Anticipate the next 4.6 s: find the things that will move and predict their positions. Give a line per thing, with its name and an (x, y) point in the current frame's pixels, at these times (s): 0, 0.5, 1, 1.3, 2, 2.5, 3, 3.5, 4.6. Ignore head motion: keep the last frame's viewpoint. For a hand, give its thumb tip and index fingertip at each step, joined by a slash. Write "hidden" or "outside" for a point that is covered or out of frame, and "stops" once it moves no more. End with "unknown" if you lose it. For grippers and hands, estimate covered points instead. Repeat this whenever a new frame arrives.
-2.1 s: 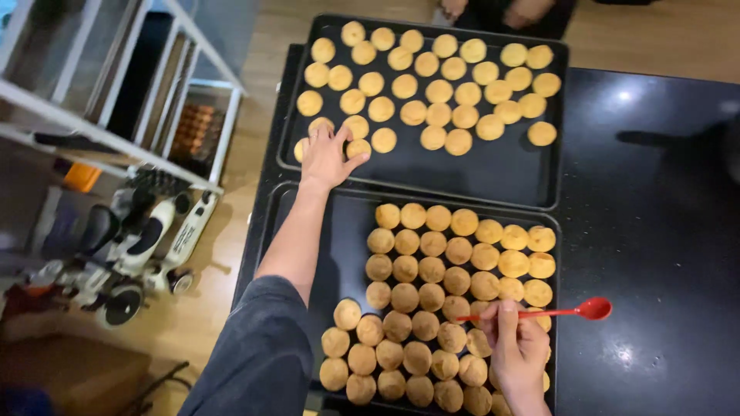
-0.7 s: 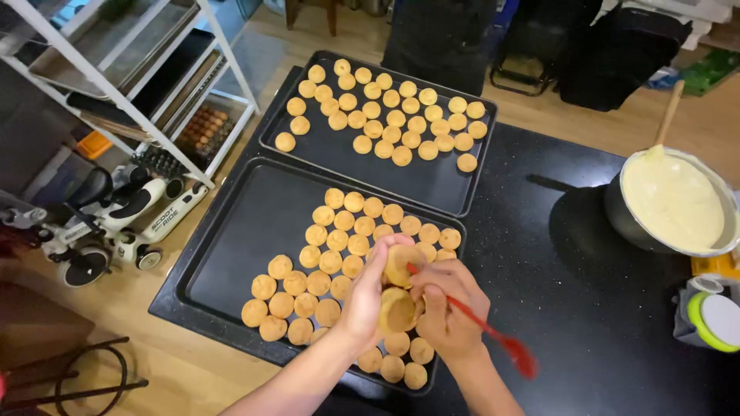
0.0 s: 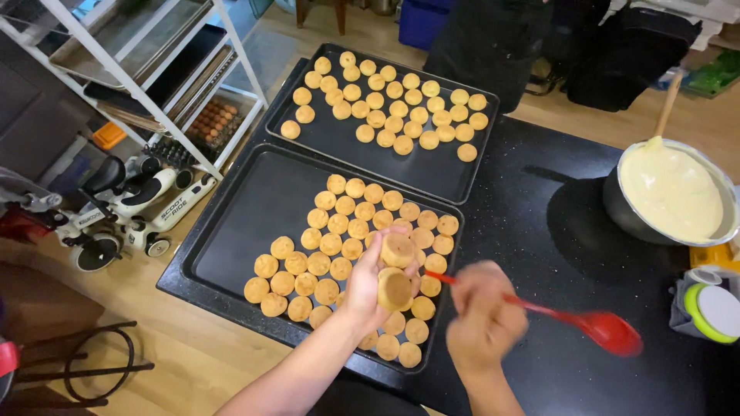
red long-handled spoon: (534, 307) (509, 321) (433, 306) (447, 267) (410, 269) (396, 252) (415, 258) (432, 224) (462, 252)
round golden pastry: (398, 248) (390, 248) (389, 246) (387, 250) (358, 229) (312, 221) (295, 243) stops
round golden pastry: (394, 289) (385, 287) (386, 281) (380, 283) (350, 256) (305, 263) (263, 269) stops
round golden pastry: (305, 114) (305, 114) (305, 114) (305, 114) (305, 114) (305, 114) (314, 117) (356, 163) hidden
round golden pastry: (290, 129) (290, 129) (290, 129) (290, 129) (290, 129) (290, 129) (312, 156) (342, 192) (407, 296)
left hand: (380, 232)/(404, 233) (372, 230)/(399, 230) (366, 232)/(391, 235) (365, 235)/(394, 239) (336, 210)/(359, 215) (314, 211)/(309, 203) (326, 131)/(314, 105) (340, 147)/(367, 154) (406, 243)/(426, 241)
right hand: (494, 283)/(460, 310) (467, 294)/(434, 314) (396, 283)/(391, 293) (414, 262)/(391, 291) (388, 255)/(368, 263) (378, 240)/(360, 251) (398, 241)/(378, 251) (412, 209)/(388, 230) (431, 243)/(424, 265)

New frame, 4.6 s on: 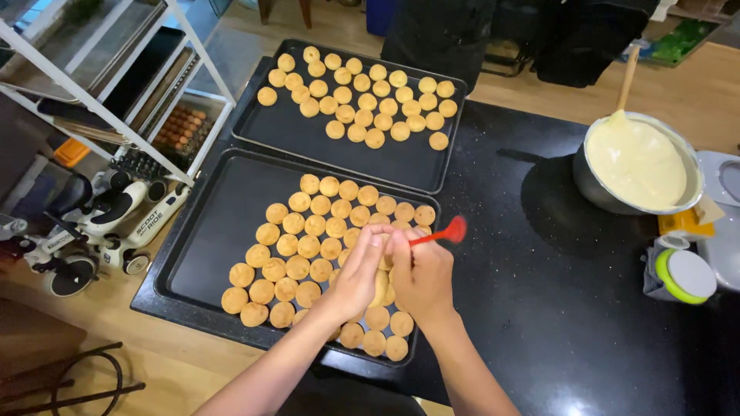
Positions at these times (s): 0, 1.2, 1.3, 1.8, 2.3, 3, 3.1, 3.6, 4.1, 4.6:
red long-handled spoon: (428, 238) (411, 262) (410, 256) (389, 246) (415, 269) (456, 251) (433, 246) (477, 287) (469, 274) (453, 264)
round golden pastry: hidden (342, 219) (335, 212) (296, 174) (291, 179) stops
round golden pastry: (380, 287) (346, 253) hidden hidden hidden (279, 196) stops
round golden pastry: (335, 129) (335, 129) (335, 129) (335, 129) (343, 154) (362, 218) (364, 227) (395, 264) (395, 275) (404, 300)
round golden pastry: (356, 133) (356, 133) (356, 133) (356, 133) (369, 143) (352, 257) (356, 268) (384, 300) (402, 389) (402, 389)
left hand: (374, 235)/(395, 231) (324, 204)/(344, 205) (316, 192)/(330, 193) (308, 168)/(294, 158) (377, 157)/(377, 137) (348, 199)/(379, 204) (349, 210)/(382, 216) (383, 244)/(419, 247) (384, 248)/(410, 253) (399, 270)/(409, 285)
right hand: (397, 232)/(393, 255) (386, 247)/(369, 268) (388, 242)/(372, 270) (371, 234)/(353, 256) (402, 251)/(382, 276) (404, 237)/(391, 235) (392, 221)/(372, 241) (426, 263)/(403, 274) (428, 262)/(405, 312) (422, 267)/(413, 295)

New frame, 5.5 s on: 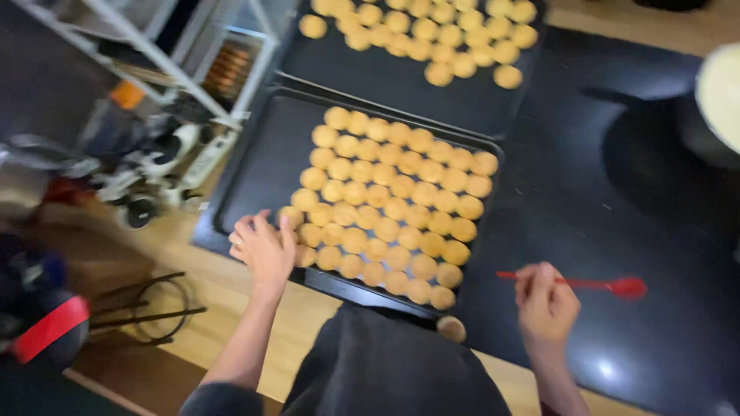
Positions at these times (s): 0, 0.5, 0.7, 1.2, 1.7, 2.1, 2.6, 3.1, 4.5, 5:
red long-handled spoon: (572, 282) (583, 298) (584, 311) (556, 274) (448, 193) (414, 214) (417, 192) (476, 187) (470, 220) (552, 262)
round golden pastry: (315, 242) (260, 238) stops
round golden pastry: (451, 329) (468, 309) (475, 301) (420, 247) (382, 232) hidden hidden hidden (265, 217) (265, 217)
round golden pastry: (344, 22) (344, 22) (344, 22) (344, 22) (344, 22) (344, 22) (344, 22) hidden (419, 185) (402, 190)
round golden pastry: (354, 38) (354, 38) (354, 38) (354, 38) (354, 38) (354, 38) (354, 38) (354, 38) (414, 226) (409, 232)
left hand: (285, 220)/(268, 216) (447, 332)/(458, 335) (477, 333)/(485, 296) (408, 209)/(438, 244) (389, 202)/(397, 231) (332, 198)/(343, 212) (276, 183)/(259, 188) (371, 64)/(368, 19) (404, 165)/(433, 170) (384, 169)/(415, 175)
right hand: (547, 265)/(515, 284) (557, 279)/(525, 288) (567, 294)/(529, 297) (510, 250)/(472, 264) (419, 205)/(411, 231) (386, 203)/(376, 215) (394, 186)/(378, 207) (456, 172)/(427, 188) (440, 194)/(426, 208) (488, 246)/(462, 252)

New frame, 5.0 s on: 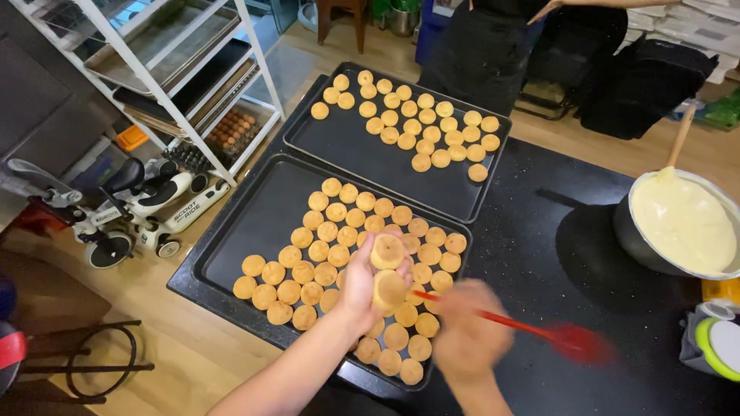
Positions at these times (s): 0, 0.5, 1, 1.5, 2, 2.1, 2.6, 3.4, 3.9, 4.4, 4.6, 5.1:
red long-handled spoon: (511, 324) (450, 285) (423, 281) (387, 274) (385, 251) (393, 247) (417, 270) (463, 226) (472, 300) (479, 280) (570, 335) (461, 322)
round golden pastry: (387, 251) (392, 255) (375, 252) (322, 238) (284, 229) stops
round golden pastry: (390, 289) (397, 297) (378, 293) (317, 270) (275, 254) (269, 252) stops
round golden pastry: (319, 111) (319, 111) (319, 111) (319, 111) (319, 111) (319, 111) (331, 145) (363, 236) (413, 294) (431, 315) (417, 301) (420, 298)
round golden pastry: (346, 101) (346, 101) (346, 101) (346, 101) (346, 101) (346, 101) (346, 101) (372, 207) (421, 258) (438, 280) (419, 266) (418, 261)
left hand: (374, 230)/(400, 239) (371, 242)/(400, 245) (355, 238)/(379, 242) (293, 206)/(295, 210) (274, 221)/(279, 210) (282, 192)/(278, 183) (352, 120)/(343, 96) (356, 192)/(383, 199) (409, 241)/(437, 246) (431, 265)/(452, 266) (402, 248)/(430, 251) (402, 248)/(425, 244)
right hand: (458, 305)/(436, 309) (419, 283)/(402, 299) (398, 280)/(387, 295) (365, 262)/(354, 274) (366, 242)/(354, 259) (377, 238)/(361, 254) (419, 255)/(397, 269) (435, 208)/(412, 223) (443, 269)/(427, 274) (456, 270)/(446, 284) (535, 312)/(489, 338) (437, 303)/(421, 311)

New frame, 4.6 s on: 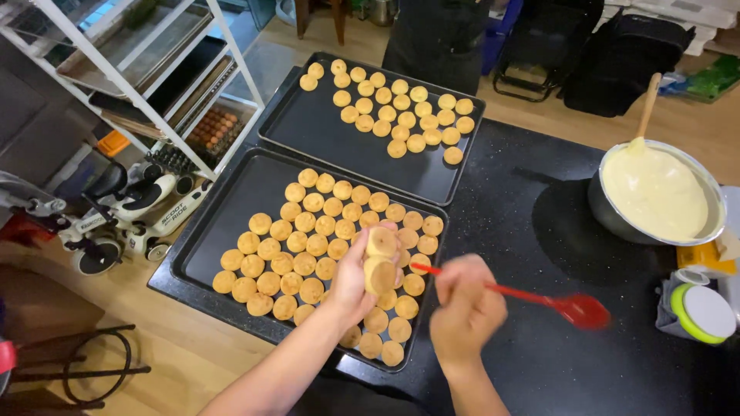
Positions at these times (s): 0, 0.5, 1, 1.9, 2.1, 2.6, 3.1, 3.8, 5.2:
red long-handled spoon: (511, 292) (420, 292) (392, 237) (385, 216) (413, 235) (439, 275) (457, 224) (460, 278) (421, 293)
round golden pastry: (380, 276) (380, 271) (354, 262) hidden hidden hidden (268, 207) stops
round golden pastry: (382, 243) (377, 237) (354, 232) hidden hidden hidden (274, 188) stops
round golden pastry: (349, 114) (349, 114) (349, 114) (349, 114) (349, 114) (353, 146) (360, 203) (399, 251) (373, 251)
round golden pastry: (364, 122) (364, 122) (364, 122) (364, 122) (364, 122) (358, 137) (350, 233) (391, 292) (369, 289)
left hand: (367, 228)/(394, 229) (361, 225)/(387, 221) (340, 220)/(365, 221) (316, 147)/(307, 122) (354, 140)/(358, 96) (367, 146)/(359, 136) (353, 190)/(380, 198) (389, 230)/(421, 241) (356, 233)/(387, 238)
right hand: (477, 272)/(442, 303) (396, 275)/(384, 284) (370, 243)/(367, 264) (369, 205)/(349, 228) (400, 218)/(375, 243) (425, 260)/(400, 272) (427, 202)/(401, 229) (423, 256)/(406, 264) (388, 281)/(377, 295)

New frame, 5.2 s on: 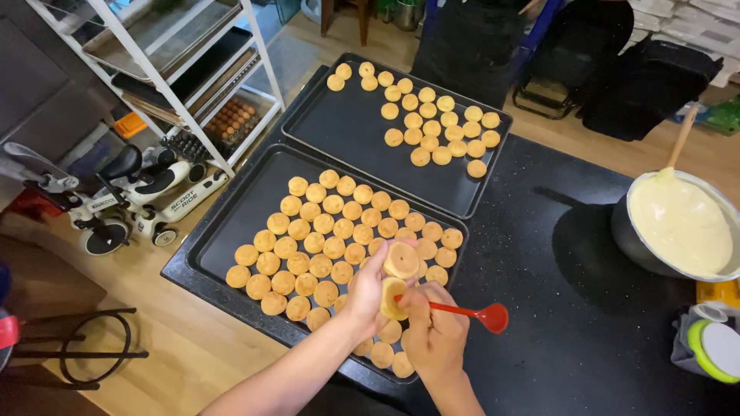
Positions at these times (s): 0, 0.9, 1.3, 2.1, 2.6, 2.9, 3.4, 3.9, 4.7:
red long-handled spoon: (451, 309) (392, 285) (391, 238) (401, 251) (429, 263) (472, 285) (497, 312) (522, 287) (507, 316)
round golden pastry: (401, 260) (359, 224) (332, 199) (294, 166) stops
round golden pastry: (394, 298) (355, 257) (336, 223) (312, 178) stops
round golden pastry: (393, 136) (393, 136) (393, 136) (393, 136) (393, 136) (396, 154) (403, 197) (417, 284) (439, 334)
round golden pastry: (413, 136) (413, 136) (413, 136) (413, 136) (413, 136) (413, 140) (413, 146) (432, 258) (448, 292)
left hand: (384, 241)/(415, 248) (342, 213)/(369, 217) (292, 159)/(297, 163) (313, 175)/(285, 174) (333, 159)/(312, 146) (402, 160)/(410, 131) (421, 146)/(417, 135) (421, 235)/(455, 243) (438, 275)/(465, 279)
right hand: (418, 293)/(404, 306) (369, 260)/(359, 265) (373, 221)/(357, 239) (384, 236)/(368, 255) (412, 247)/(393, 264) (457, 266)/(432, 278) (479, 292)/(454, 297) (482, 263)/(454, 272) (478, 297)/(456, 307)

